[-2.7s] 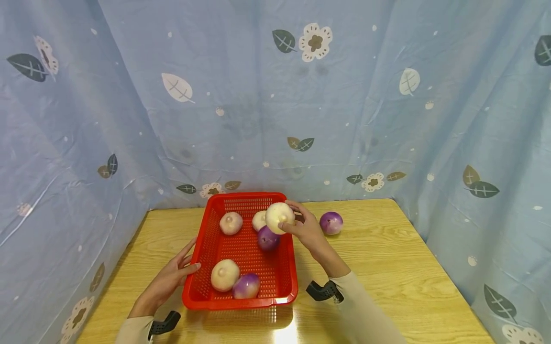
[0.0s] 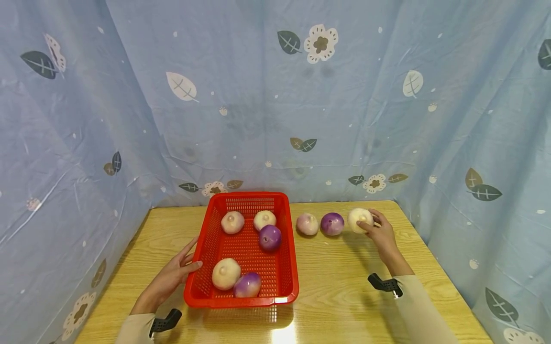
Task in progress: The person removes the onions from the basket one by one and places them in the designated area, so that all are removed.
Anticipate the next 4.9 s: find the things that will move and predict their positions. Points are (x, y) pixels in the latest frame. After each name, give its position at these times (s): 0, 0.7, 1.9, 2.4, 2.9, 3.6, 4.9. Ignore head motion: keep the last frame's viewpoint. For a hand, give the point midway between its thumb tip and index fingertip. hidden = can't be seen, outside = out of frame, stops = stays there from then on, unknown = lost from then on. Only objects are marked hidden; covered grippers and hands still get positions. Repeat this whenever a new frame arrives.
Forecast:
right hand: (366, 216) (365, 218) (372, 212) (361, 210) (345, 216) (320, 213) (268, 229)

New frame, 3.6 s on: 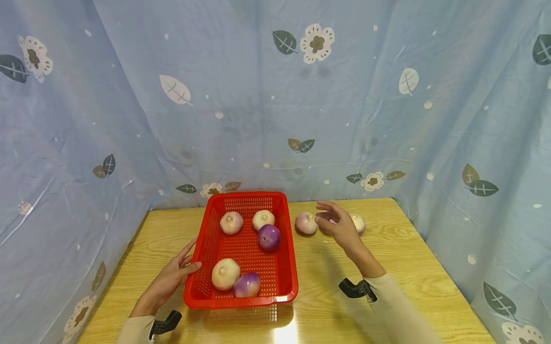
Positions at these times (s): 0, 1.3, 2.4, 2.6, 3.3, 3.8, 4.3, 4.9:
right hand: (318, 212) (267, 229) (245, 255) (243, 259) (240, 270) (237, 275) (240, 284) (240, 270)

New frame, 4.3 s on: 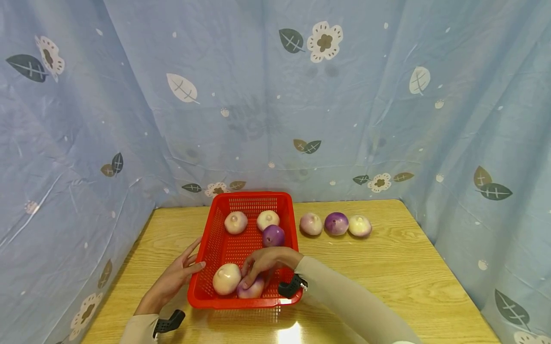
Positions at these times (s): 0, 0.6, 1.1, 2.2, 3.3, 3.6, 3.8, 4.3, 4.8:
purple and white onion: (251, 286) (249, 275) (254, 265) (270, 252) (307, 226) (311, 229) (312, 232) (313, 238) (313, 243)
right hand: (244, 285) (244, 271) (250, 260) (270, 248) (311, 223) (315, 227) (316, 229) (316, 235) (315, 239)

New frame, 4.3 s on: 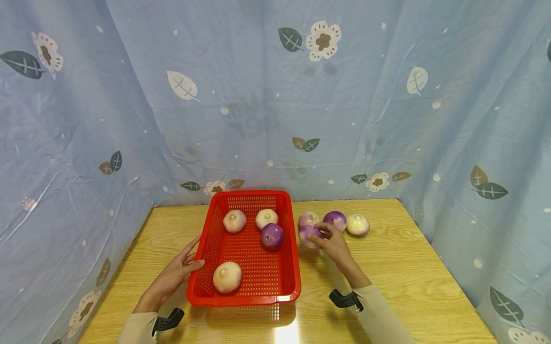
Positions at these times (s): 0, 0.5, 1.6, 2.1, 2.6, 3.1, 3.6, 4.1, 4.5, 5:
purple and white onion: (312, 236) (311, 241) (314, 247) stops
right hand: (314, 233) (313, 237) (322, 228) (312, 217) (278, 225) (249, 238) (240, 251) (235, 259) (232, 265) (230, 269)

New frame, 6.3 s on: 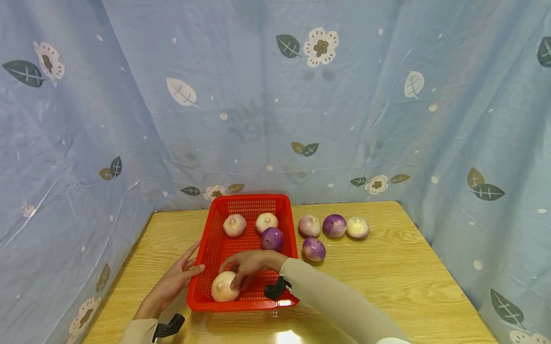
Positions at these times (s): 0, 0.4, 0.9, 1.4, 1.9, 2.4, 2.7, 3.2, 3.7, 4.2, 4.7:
large cream-white onion: (226, 286) (225, 286) (224, 279) (229, 272) (233, 264) (240, 259) (246, 255) (255, 250) (271, 244) (291, 242) (309, 240)
right hand: (225, 286) (225, 284) (224, 276) (230, 268) (237, 260) (245, 255) (250, 251) (262, 244) (278, 240) (299, 237) (318, 238)

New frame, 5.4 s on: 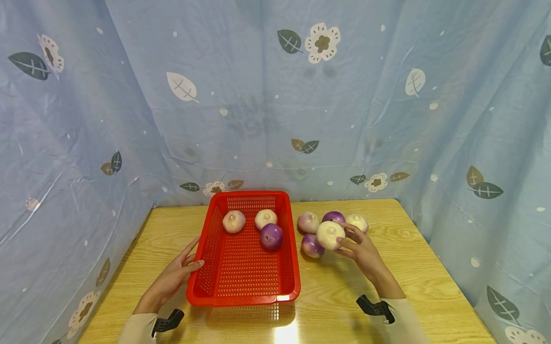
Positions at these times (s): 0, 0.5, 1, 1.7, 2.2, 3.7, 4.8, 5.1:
large cream-white onion: (331, 235) (337, 236) (338, 241) stops
right hand: (340, 233) (346, 234) (346, 237) (350, 238) (359, 227) (314, 218) (280, 229) (273, 233)

